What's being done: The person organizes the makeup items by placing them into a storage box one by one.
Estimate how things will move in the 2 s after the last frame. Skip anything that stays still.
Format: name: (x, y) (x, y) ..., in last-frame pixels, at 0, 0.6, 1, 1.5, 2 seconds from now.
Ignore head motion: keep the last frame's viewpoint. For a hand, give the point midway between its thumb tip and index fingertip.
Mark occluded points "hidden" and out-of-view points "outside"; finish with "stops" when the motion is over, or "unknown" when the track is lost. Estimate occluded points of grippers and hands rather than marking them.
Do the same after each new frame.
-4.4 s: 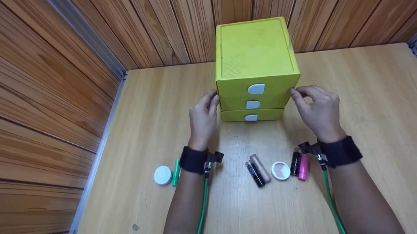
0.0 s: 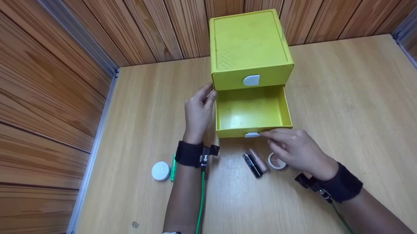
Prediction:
right hand: (269, 138) (282, 137) (293, 138) (306, 140) (301, 148)

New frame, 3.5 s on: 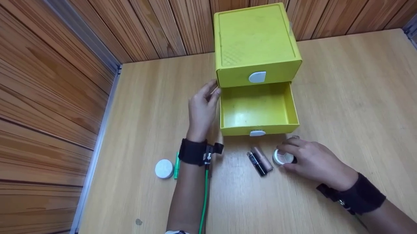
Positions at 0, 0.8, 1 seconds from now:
round white three-shade eyeshadow compact: (283, 157) (286, 147) (285, 147)
right hand: (284, 159) (287, 150) (286, 150)

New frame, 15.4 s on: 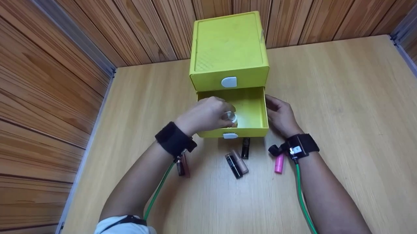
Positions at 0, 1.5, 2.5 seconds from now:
left hand: (237, 123) (239, 124) (223, 112)

